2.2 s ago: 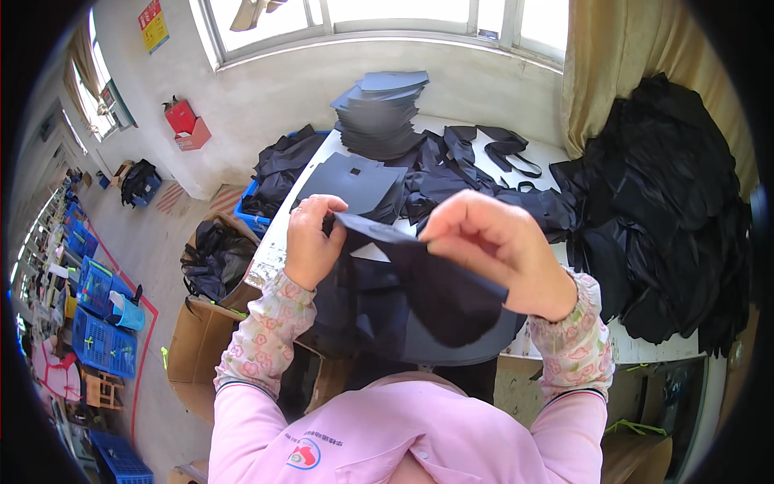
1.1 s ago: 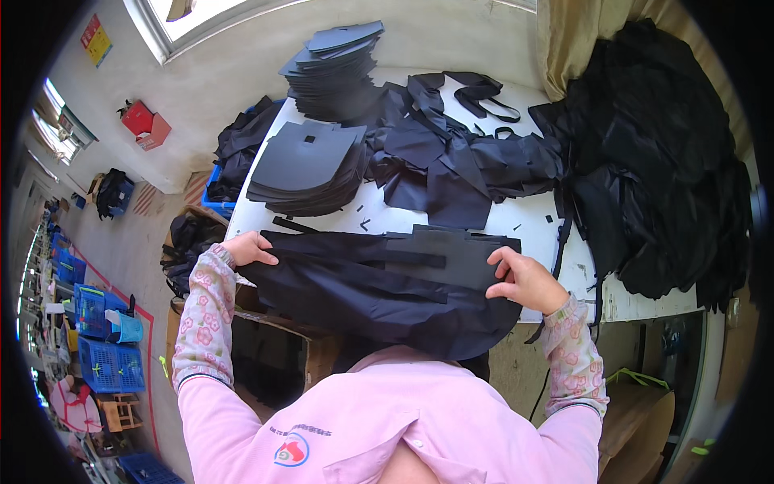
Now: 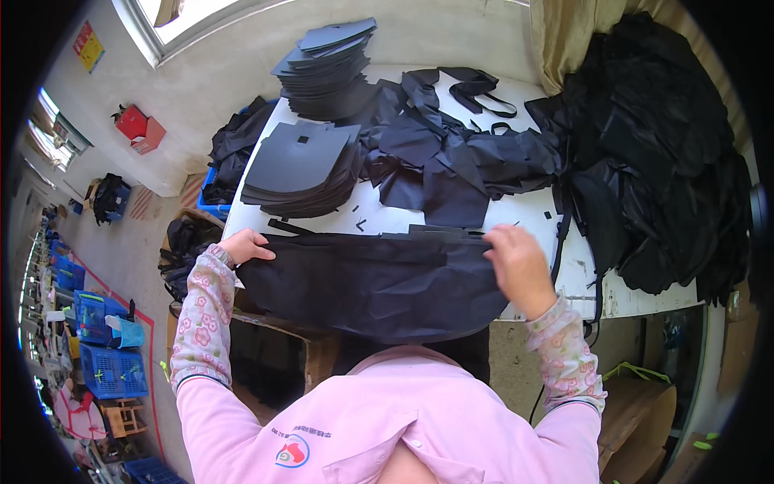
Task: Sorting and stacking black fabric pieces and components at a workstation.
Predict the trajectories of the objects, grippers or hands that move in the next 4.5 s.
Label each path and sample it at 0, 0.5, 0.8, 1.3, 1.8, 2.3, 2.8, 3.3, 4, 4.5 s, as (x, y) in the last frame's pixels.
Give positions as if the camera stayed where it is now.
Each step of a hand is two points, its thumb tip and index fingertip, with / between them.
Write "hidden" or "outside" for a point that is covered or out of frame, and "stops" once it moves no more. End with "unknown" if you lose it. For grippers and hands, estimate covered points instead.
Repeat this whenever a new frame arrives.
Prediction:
black fabric piece with strap: (381, 288) (373, 286) (360, 290) (367, 285) (364, 284) (382, 296) (339, 311) (301, 275) (351, 288) (351, 288)
dark grey slotted panel: (299, 155) (299, 155) (299, 155) (303, 156) (303, 142) (361, 225) (387, 272) (402, 283) (431, 294) (425, 308)
left hand: (272, 258)/(267, 258) (239, 246)/(235, 253) (326, 243)/(307, 248) (316, 204)/(306, 175) (278, 175)/(279, 159) (308, 286)/(322, 249) (372, 241)/(374, 231) (230, 224)/(229, 228) (326, 267)/(319, 237) (414, 288)/(407, 284)
right hand: (491, 258)/(492, 239) (435, 331)/(420, 278) (371, 253)/(364, 189) (383, 233)/(380, 233) (379, 223)/(380, 224) (387, 209)/(388, 206) (416, 213)/(385, 239) (431, 244)/(419, 225) (457, 255)/(447, 232) (436, 271)/(429, 251)

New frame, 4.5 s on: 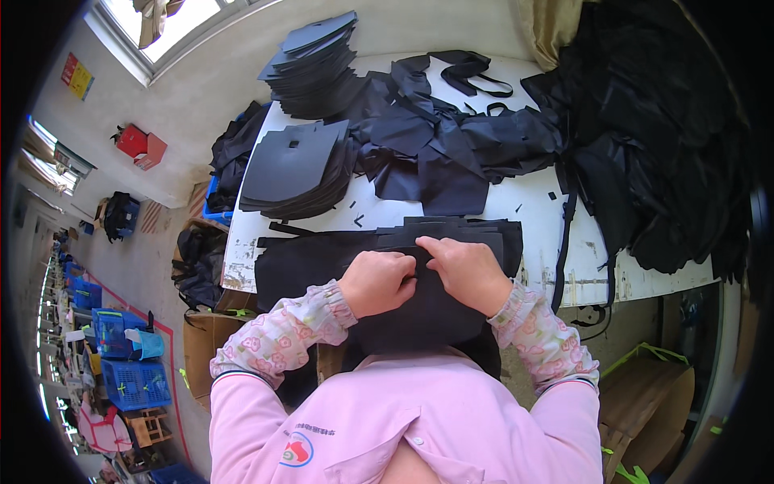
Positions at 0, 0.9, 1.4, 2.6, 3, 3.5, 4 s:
black fabric piece with strap: (321, 266) (321, 266) (346, 313) (354, 313) (357, 317) stops
dark grey slotted panel: (423, 302) (427, 321) (435, 289) (446, 292) (450, 309) (453, 299) (447, 309)
left hand: (413, 282)/(406, 278) (386, 297)/(387, 279) (382, 283)/(366, 265) (412, 272)/(412, 256) (416, 300)/(418, 276) (413, 298)/(413, 286) (417, 304)/(424, 286)
right hand: (435, 263)/(426, 243) (475, 281)/(433, 253) (495, 262)/(493, 262) (492, 270)/(487, 268) (497, 246)/(495, 244) (479, 240)/(477, 230) (473, 247)/(471, 232)

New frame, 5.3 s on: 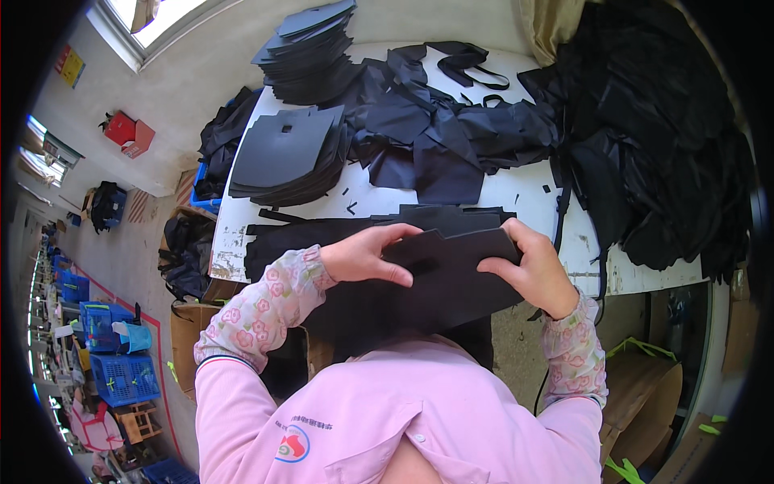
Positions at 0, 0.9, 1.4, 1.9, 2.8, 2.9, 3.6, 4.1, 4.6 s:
black fabric piece with strap: (351, 302) (353, 275) (343, 272) (340, 266) (337, 251) (338, 249) (367, 270) (349, 289) (228, 370)
dark grey slotted panel: (450, 278) (435, 266) (435, 271) (438, 270) (454, 250) (452, 250) (473, 266) (464, 249) (238, 336)
stack of black fabric and panel sets: (423, 218) (423, 218) (423, 218) (423, 218) (315, 273) (311, 272) (302, 296) (242, 349) (204, 348)
left hand: (413, 284)/(429, 242) (351, 250)/(336, 224) (290, 265)/(293, 261) (406, 348)/(427, 297) (420, 330)/(443, 278) (421, 335)/(442, 280) (329, 277)/(327, 230) (312, 300)/(305, 287) (237, 382)/(228, 374)
right hand: (483, 267)/(504, 249) (476, 248)/(498, 245) (472, 254)/(499, 244) (491, 243)/(508, 236) (510, 246)/(498, 234) (502, 248)/(495, 233) (519, 267)/(518, 244) (509, 252)/(505, 215) (245, 322)/(236, 301)

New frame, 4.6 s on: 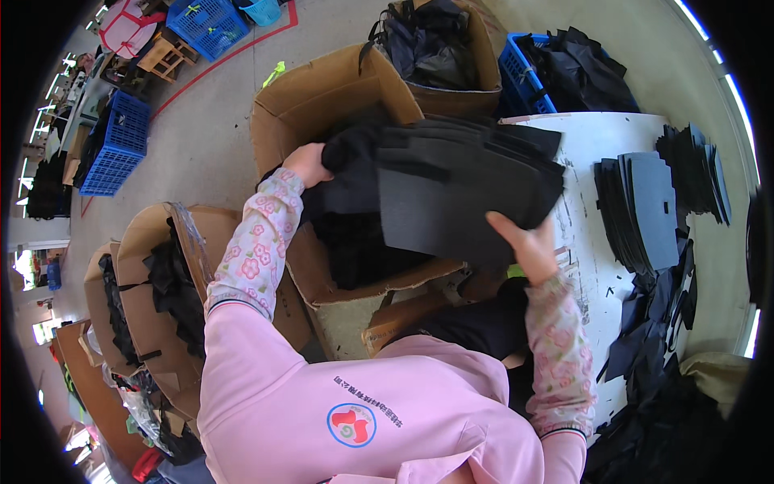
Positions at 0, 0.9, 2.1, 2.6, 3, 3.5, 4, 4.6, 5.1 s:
black fabric piece with strap: (629, 352) (629, 352) (571, 384) (603, 357) (622, 340) (636, 366) (618, 366) (559, 352) (561, 333)
left hand: (331, 178)/(333, 159) (415, 238)/(412, 236) (614, 364)/(614, 354) (620, 343)/(621, 341) (622, 314)/(626, 304) (629, 347)/(649, 344) (619, 298)/(632, 304) (557, 220)/(563, 205) (575, 212)/(572, 201)
right hand: (492, 219)/(504, 187) (592, 323)/(597, 309) (548, 375)/(553, 368) (607, 398)/(629, 398) (619, 374)/(625, 366) (621, 400)/(627, 399) (601, 422)/(604, 423) (576, 417)/(579, 414) (551, 388)/(580, 371)

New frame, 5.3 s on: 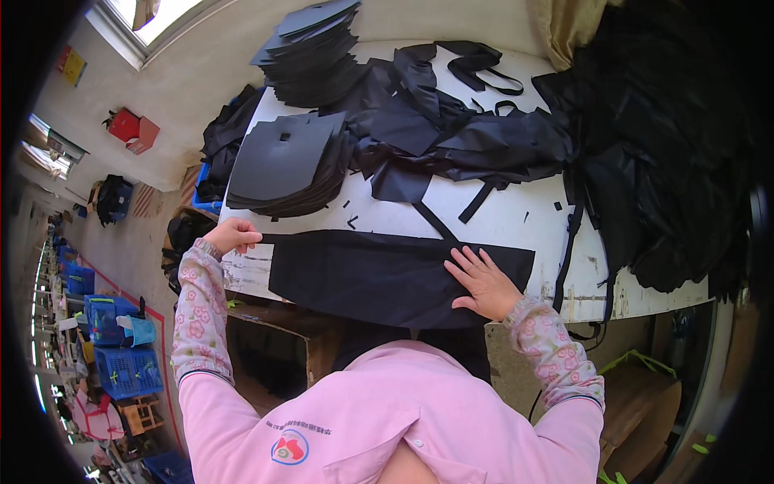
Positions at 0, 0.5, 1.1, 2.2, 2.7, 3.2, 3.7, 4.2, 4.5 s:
black fabric piece with strap: (393, 278) (372, 283) (381, 275) (355, 301) (375, 273) (377, 289) stops
dark grey slotted panel: (284, 152) (284, 152) (294, 146) (407, 266) (459, 280) (452, 284) (449, 289) (452, 286) (458, 283)
left hand: (262, 237)/(256, 242) (307, 179)/(290, 151) (268, 191)/(269, 173) (399, 253)/(399, 245) (224, 231)/(224, 235) (439, 264)/(450, 245) (443, 261)/(460, 237) (451, 256)/(464, 230) (440, 310)/(457, 265)
right hand: (454, 307)/(449, 263) (374, 238)/(370, 232) (394, 218)/(396, 217) (414, 249)/(399, 249) (476, 258)/(479, 234) (467, 264)/(469, 233) (468, 264)/(474, 240) (471, 263)/(476, 239) (490, 207)/(496, 185)

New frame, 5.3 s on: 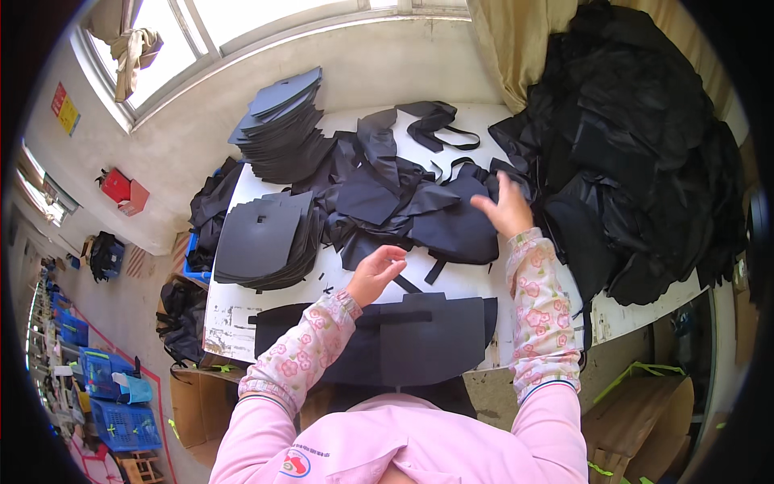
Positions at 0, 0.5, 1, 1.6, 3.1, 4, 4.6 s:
black fabric piece with strap: (381, 200) (407, 248) (340, 250) (383, 288) (367, 324) (375, 351) (366, 365)
crumpled black fabric piece: (460, 224) (463, 255) (479, 195) (466, 199) stops
left hand: (405, 265)/(405, 254) (389, 246)/(404, 239) (301, 209)/(308, 196) (425, 328)/(420, 317) (240, 291)/(240, 283) (313, 346)/(340, 337) (275, 332)/(268, 318)
right hand: (475, 201)/(500, 177) (387, 333)/(382, 329) (552, 148)/(569, 138) (436, 272)/(433, 272) (493, 299)/(476, 285) (420, 417)/(427, 335) (478, 356)/(488, 340)

